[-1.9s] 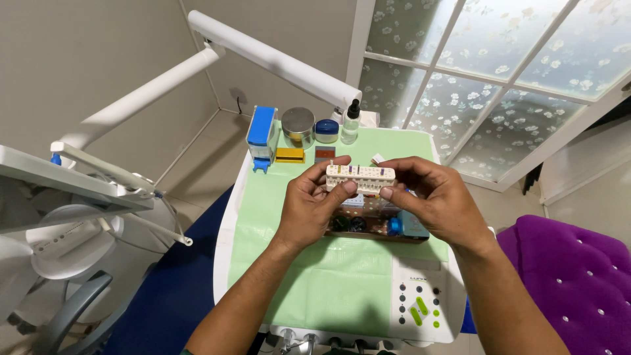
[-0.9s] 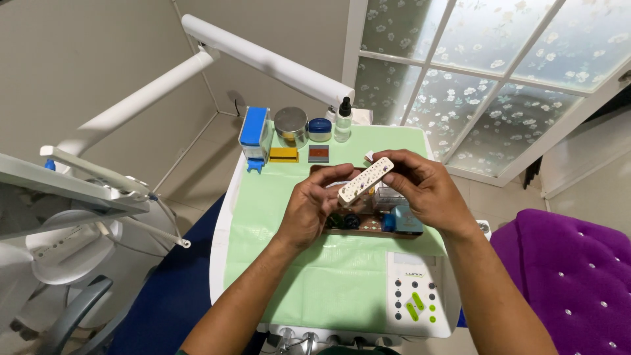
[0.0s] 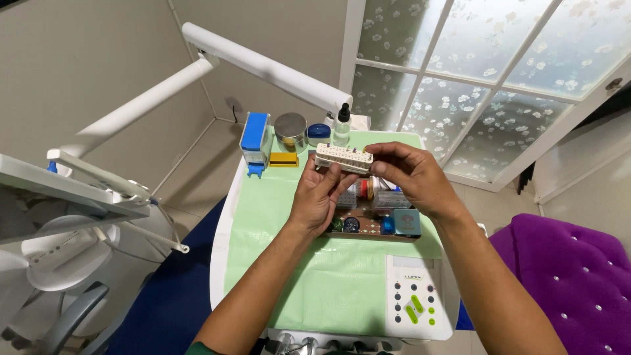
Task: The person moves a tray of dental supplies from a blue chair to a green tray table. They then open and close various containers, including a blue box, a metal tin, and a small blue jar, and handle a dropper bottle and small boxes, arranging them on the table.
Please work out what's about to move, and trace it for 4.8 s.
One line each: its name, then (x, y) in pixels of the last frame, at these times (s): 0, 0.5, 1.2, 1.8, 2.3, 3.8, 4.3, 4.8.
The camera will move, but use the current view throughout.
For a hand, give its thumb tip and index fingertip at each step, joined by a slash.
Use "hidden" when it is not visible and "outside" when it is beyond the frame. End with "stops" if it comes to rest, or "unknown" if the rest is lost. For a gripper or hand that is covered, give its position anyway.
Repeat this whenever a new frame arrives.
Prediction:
white perforated bur holder: (344, 159) (343, 156) (332, 148) (331, 149) (331, 150) (321, 149) (298, 147) (292, 158)
left hand: (335, 163)/(336, 149) (336, 163)/(333, 151) (326, 156)/(323, 144) (327, 158)/(320, 148) (326, 159)/(319, 147) (316, 157)/(310, 147) (292, 156)/(287, 144) (278, 169)/(274, 157)
right hand: (376, 167)/(367, 153) (369, 164)/(364, 148) (357, 154)/(354, 140) (365, 142)/(361, 139) (366, 142)/(362, 139) (339, 157)/(338, 141) (316, 152)/(314, 143) (319, 162)/(317, 148)

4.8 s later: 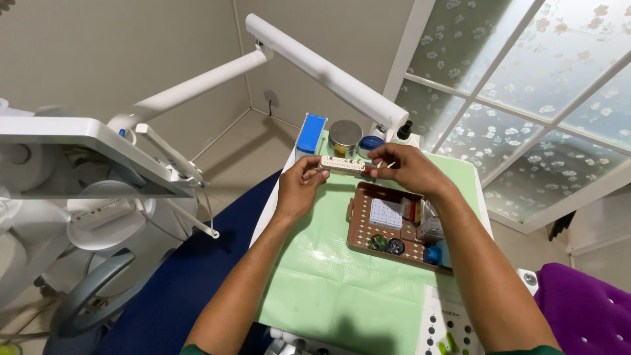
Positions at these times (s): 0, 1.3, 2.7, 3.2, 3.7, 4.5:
white perforated bur holder: (344, 166) (369, 162) (358, 161) (359, 167) (363, 166) (376, 170)
left hand: (329, 174)/(325, 161) (353, 170)/(350, 159) (335, 182)/(337, 170) (327, 174)/(334, 159) (330, 176)/(339, 162) (374, 227)/(381, 201)
right hand: (371, 174)/(369, 160) (372, 176)/(372, 155) (369, 166)/(367, 163) (372, 166)/(368, 166) (373, 171)/(372, 158) (438, 221)/(439, 209)

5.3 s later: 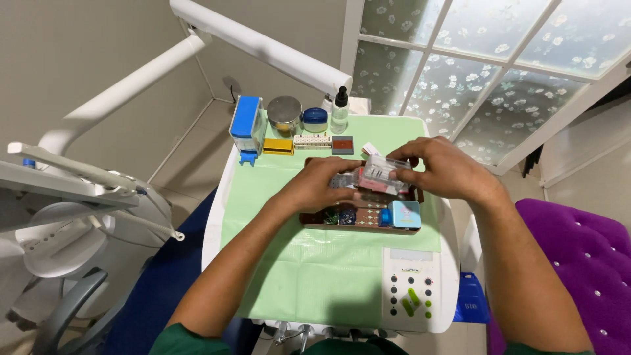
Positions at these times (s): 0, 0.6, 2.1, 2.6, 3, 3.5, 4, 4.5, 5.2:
clear bur case with pink label: (380, 175) (377, 152) (359, 161) (372, 159) (376, 167) (374, 166) (352, 150) (386, 125) (370, 121)
left hand: (352, 195)/(358, 163) (357, 170)/(359, 149) (355, 176)/(347, 152) (359, 180)/(357, 150) (366, 190)/(346, 138) (378, 197)/(340, 137) (319, 148)/(353, 146) (318, 147)/(345, 145) (267, 173)/(288, 171)
right hand: (395, 176)/(392, 159) (391, 141)/(380, 130) (381, 152)/(372, 139) (388, 149)/(376, 134) (382, 179)/(381, 136) (395, 193)/(388, 132) (386, 170)/(380, 132) (410, 127)/(407, 108) (381, 121)/(382, 109)

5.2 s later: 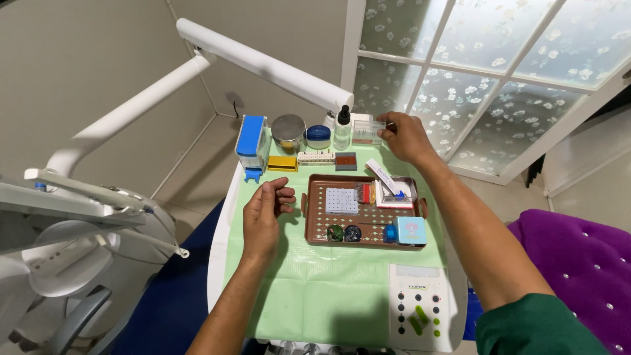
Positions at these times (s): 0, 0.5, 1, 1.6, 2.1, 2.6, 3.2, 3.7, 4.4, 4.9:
brown perforated tray: (364, 211) (364, 211) (364, 211) (364, 211) (364, 211) (362, 208) (387, 225) (381, 228) stops
small blue glass dish: (352, 234) (352, 234) (352, 234) (348, 214) (334, 207) (326, 199) (342, 204) (354, 206) (352, 209) (354, 212)
left hand: (267, 185)/(288, 182) (282, 182)/(298, 181) (326, 187)/(330, 182) (323, 203)/(324, 189) (333, 220)/(336, 191) (326, 210)/(325, 184) (345, 217)/(344, 188) (347, 217)/(352, 190) (349, 221)/(351, 194) (354, 225)/(353, 196)
right hand: (379, 131)/(380, 119) (377, 136)/(378, 118) (379, 198)/(374, 186) (355, 225)/(348, 196) (356, 237)/(362, 221) (373, 249)/(366, 239) (401, 269)/(394, 259) (394, 235)/(391, 223) (368, 223)/(358, 210) (374, 208)/(367, 203)

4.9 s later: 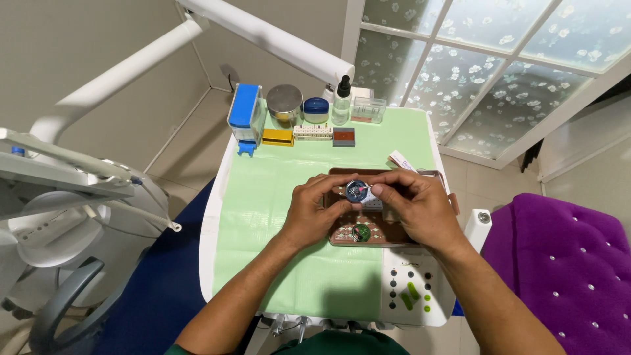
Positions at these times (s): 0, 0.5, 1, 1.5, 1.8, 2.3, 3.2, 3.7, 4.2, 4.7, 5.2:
small blue glass dish: (357, 192) (358, 193) (356, 194) (356, 193) (356, 194) (357, 198) (357, 200) (358, 201) (345, 194) stops
small pink-tipped dental bur: (364, 187) (368, 183) (374, 181) (369, 188) (362, 190) (379, 182) (360, 198) hidden hidden hidden hidden
left hand: (355, 207)/(355, 177) (356, 207)/(358, 179) (350, 204)/(355, 178) (349, 206)/(353, 178) (350, 206)/(354, 180) (347, 211)/(356, 181) (356, 217)/(357, 180) (355, 214)/(357, 184) (344, 207)/(346, 180) (339, 206)/(343, 181) (346, 207)/(345, 182)
right hand: (377, 189)/(369, 184) (382, 184)/(374, 182) (386, 184)/(380, 181) (380, 193)/(379, 183) (377, 199)/(371, 187) (392, 184)/(385, 183) (377, 197)/(370, 187) (372, 198)/(366, 185) (372, 197)/(367, 186) (354, 221)/(348, 196) (358, 208)/(353, 197)

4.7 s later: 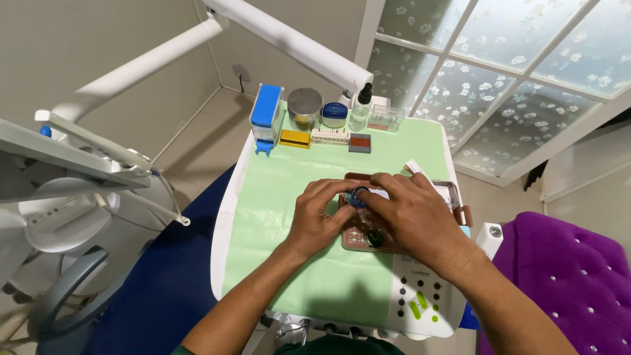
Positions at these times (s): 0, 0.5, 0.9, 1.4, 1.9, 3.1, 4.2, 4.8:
left hand: (352, 209)/(359, 184) (358, 211)/(359, 186) (359, 209)/(361, 184) (369, 217)/(364, 186) (371, 213)/(366, 185) (364, 210)/(362, 182) (358, 213)/(355, 182) (359, 214)/(354, 184)
right hand: (367, 225)/(362, 200) (372, 212)/(367, 201) (370, 210)/(367, 199) (374, 208)/(367, 205) (372, 194)/(368, 193) (408, 187)/(418, 170) (388, 240)/(390, 237) (386, 239)/(389, 234)

